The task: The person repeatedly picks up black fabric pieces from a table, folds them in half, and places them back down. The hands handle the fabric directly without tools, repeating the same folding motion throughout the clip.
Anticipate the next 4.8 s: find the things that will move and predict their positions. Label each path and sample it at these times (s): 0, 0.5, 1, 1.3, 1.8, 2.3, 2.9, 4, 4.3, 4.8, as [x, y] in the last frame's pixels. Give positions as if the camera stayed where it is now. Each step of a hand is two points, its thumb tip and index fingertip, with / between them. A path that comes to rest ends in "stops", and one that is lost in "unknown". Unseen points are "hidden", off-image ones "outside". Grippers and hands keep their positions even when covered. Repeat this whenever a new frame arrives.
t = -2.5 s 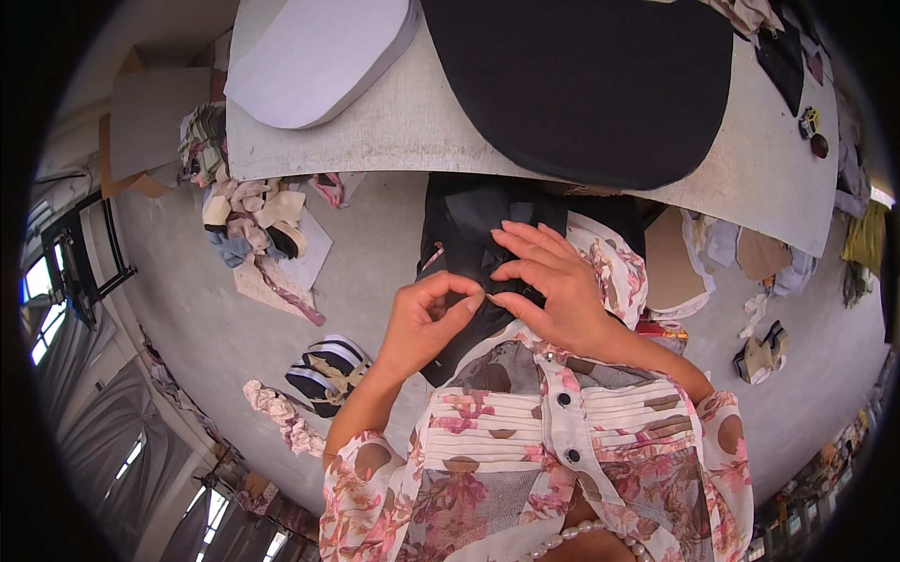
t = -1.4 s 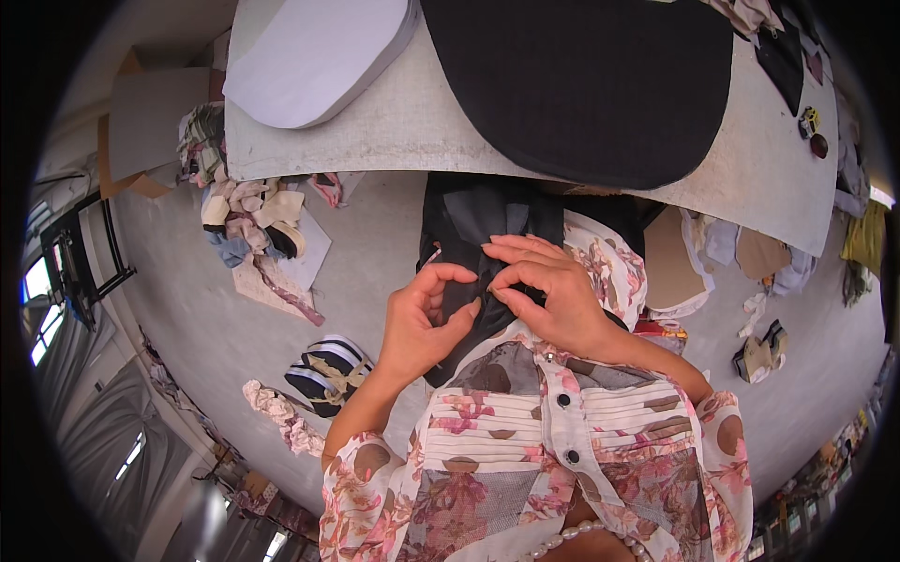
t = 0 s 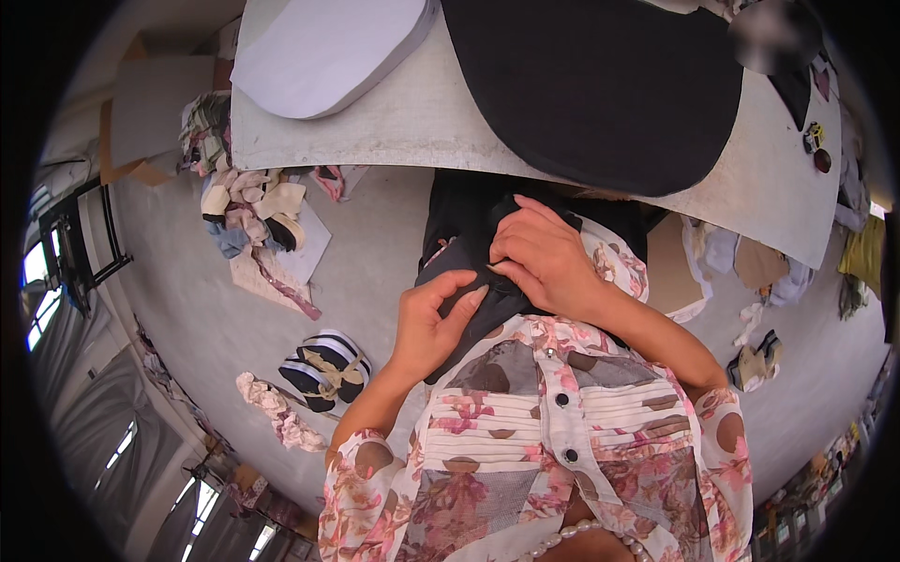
bundle of shiny black fabric pieces: [475, 267] [465, 265] [383, 301] [339, 279] [309, 150] [359, 24] [335, 43] [367, 17] [381, 22] [376, 18]
left hand: [479, 296]/[474, 283] [447, 279]/[451, 263] [334, 335]/[337, 284] [269, 404]/[274, 315] [223, 242]/[217, 155] [298, 32]/[269, 3] [241, 75]/[235, 77] [290, 46]/[240, 40] stops
right hand: [498, 270]/[501, 260] [489, 260]/[487, 221] [501, 303]/[506, 273] [445, 326]/[387, 247] [325, 99]/outside outside [342, 32]/[346, 27] outside outside outside

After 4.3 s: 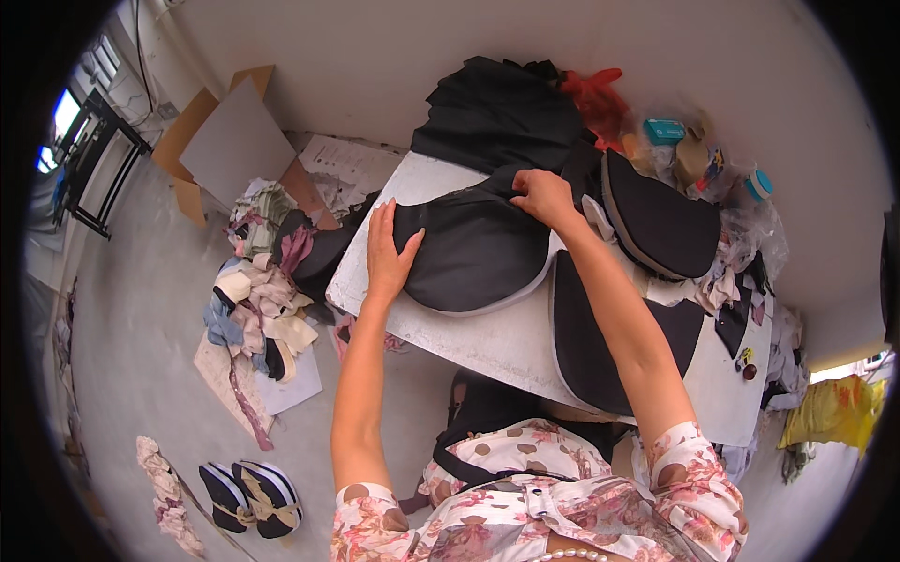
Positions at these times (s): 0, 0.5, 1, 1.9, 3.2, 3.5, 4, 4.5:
bundle of shiny black fabric pieces: [472, 249] [476, 247] [445, 257] [450, 257] [485, 250] [485, 250] [485, 250] [446, 238]
sheer black fabric piece: hidden hidden hidden [457, 248] [493, 216] [545, 196] [658, 163] [674, 178]
left hand: [419, 234]/[391, 200] [420, 232]/[390, 198] [382, 226]/[364, 210] [390, 229]/[369, 211] [471, 237]/[448, 203] [481, 258]/[444, 210] [541, 207]/[530, 191] [524, 220]/[517, 196]
right hand: [513, 199]/[517, 186] [530, 160]/[531, 152] [448, 246]/[451, 244] [456, 232]/[457, 235] [519, 169]/[512, 177] [593, 141]/[583, 142] [700, 137]/[679, 130] [741, 138]/[719, 127]

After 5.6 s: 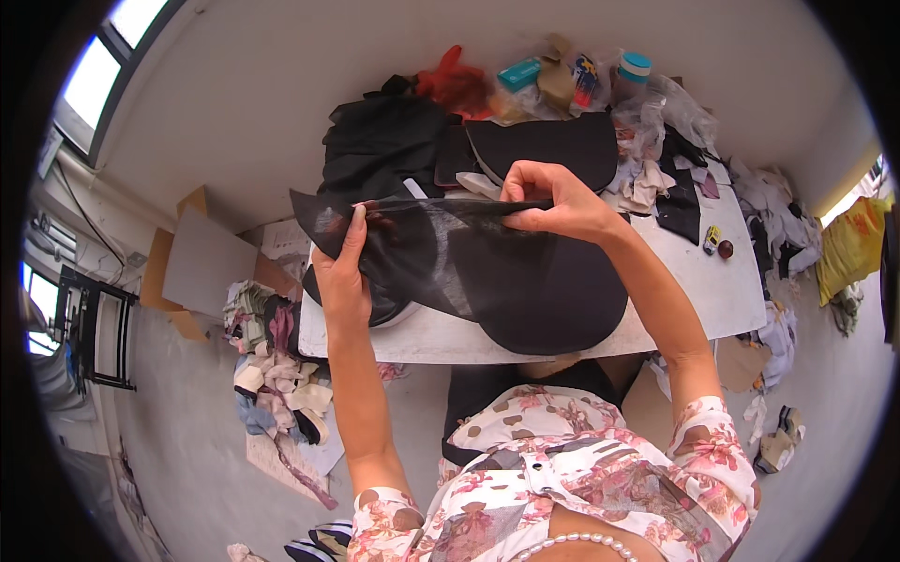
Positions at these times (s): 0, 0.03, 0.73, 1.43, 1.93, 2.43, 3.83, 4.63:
sheer black fabric piece: [450, 253] [449, 253] [404, 303] [470, 334] [551, 320] [540, 302] stops
left hand: [360, 215]/[359, 204] [360, 218]/[358, 206] [367, 247]/[373, 232] [352, 327]/[347, 323] [448, 263]/[452, 267] [455, 247]/[449, 257] [525, 324]/[506, 250] [461, 182]/[474, 188]
right hand: [508, 225]/[522, 206] [513, 225]/[531, 206] [451, 317]/[433, 299] [575, 324]/[572, 308] [641, 255]/[642, 249] [617, 241]/[626, 247] [581, 293]/[591, 242] [527, 162]/[527, 160]

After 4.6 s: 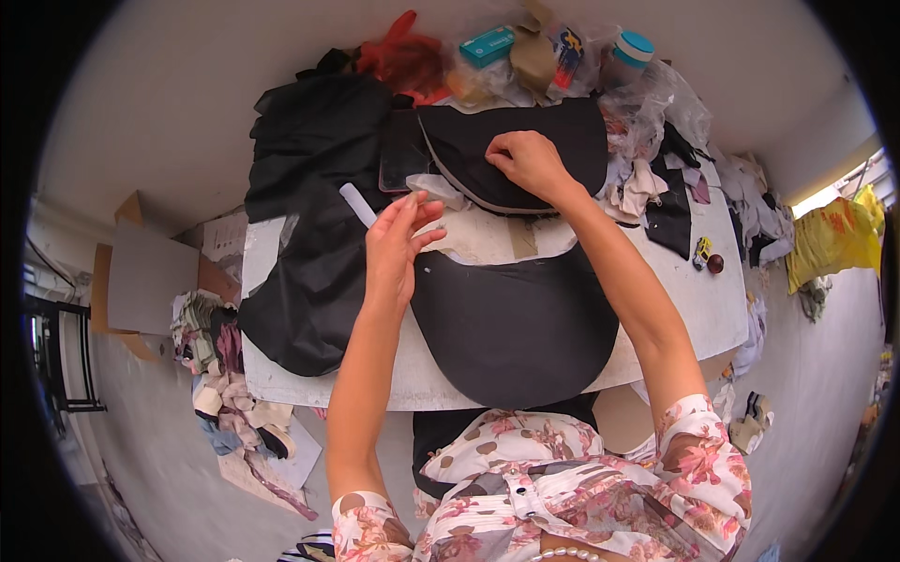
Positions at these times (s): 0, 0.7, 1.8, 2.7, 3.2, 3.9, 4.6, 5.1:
matte black fabric piece: [513, 152] [517, 168] [550, 370] [520, 328] stops
sheer black fabric piece: hidden hidden hidden hidden hidden hidden [308, 284] [446, 88]
left hand: [410, 194]/[427, 197] [448, 149]/[435, 137] [356, 339]/[366, 307] [413, 266]/[405, 276] [493, 331]/[477, 275] [312, 355]/[301, 351] [286, 330]/[272, 316] [284, 332]/[273, 320]
right hand: [492, 158]/[492, 155] [554, 154]/[538, 127] [690, 249]/[670, 234] [595, 230]/[605, 224] [536, 322]/[545, 262] [348, 313]/[362, 302] [342, 249]/[356, 251] [539, 56]/[514, 62]

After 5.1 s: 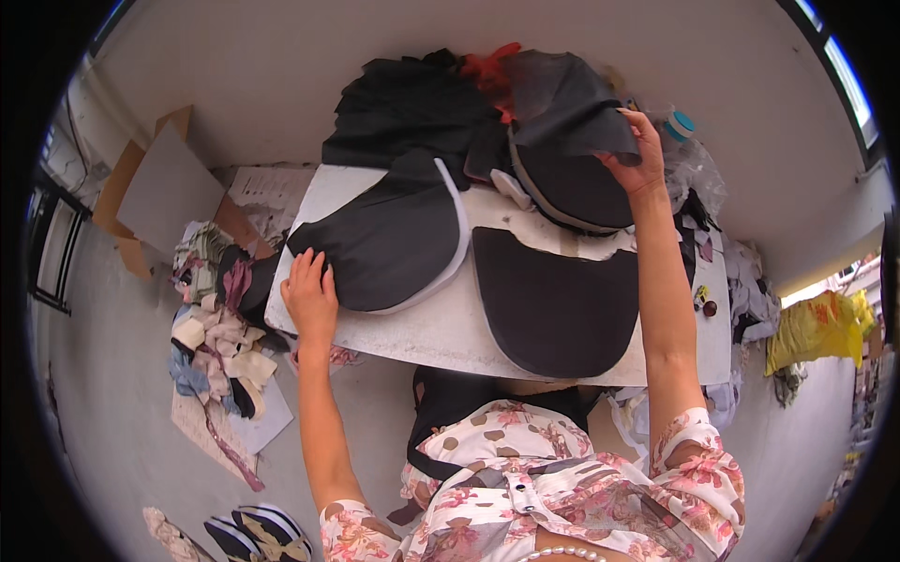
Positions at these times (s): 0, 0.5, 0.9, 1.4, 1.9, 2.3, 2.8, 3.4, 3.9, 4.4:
sheer black fabric piece: [565, 110] [533, 244] [494, 305] [432, 323] [572, 385] [565, 337] [550, 315] [558, 313] stops
left hand: [330, 268]/[323, 253] [419, 251]/[504, 277] [441, 258]/[432, 259] [388, 314]/[388, 277] [419, 373]/[437, 321] [483, 268]/[484, 227] [484, 243]/[479, 214] [532, 308]/[535, 266] [533, 326]/[539, 272] [514, 211]/[514, 202]
right hand: [627, 112]/[611, 110] [593, 257]/[598, 254] [522, 374]/[535, 358] [505, 306]/[493, 282] [673, 366]/[678, 349] [647, 294]/[647, 291] [624, 278]/[630, 273] [567, 334]/[577, 280] [592, 315]/[606, 277] [531, 159]/[537, 157]

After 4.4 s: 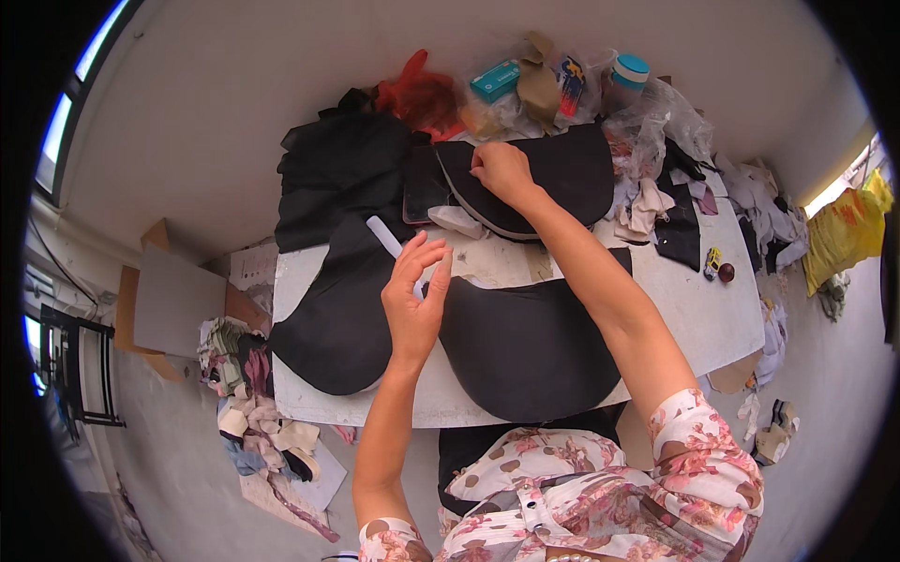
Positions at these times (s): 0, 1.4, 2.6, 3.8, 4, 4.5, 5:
matte black fabric piece: [534, 176] [538, 215] [537, 349] [504, 359] stops
left hand: [446, 262]/[446, 249] [337, 197]/[350, 199] [434, 275]/[426, 286] [424, 356]/[415, 338] [298, 381]/[305, 372] [298, 354]/[285, 344] [304, 350]/[286, 338]
right hand: [471, 174]/[477, 168] [671, 145]/[647, 135] [613, 262]/[620, 269] [431, 334]/[434, 326] [340, 363]/[340, 345] [340, 341]/[344, 337] [340, 338]/[344, 336]

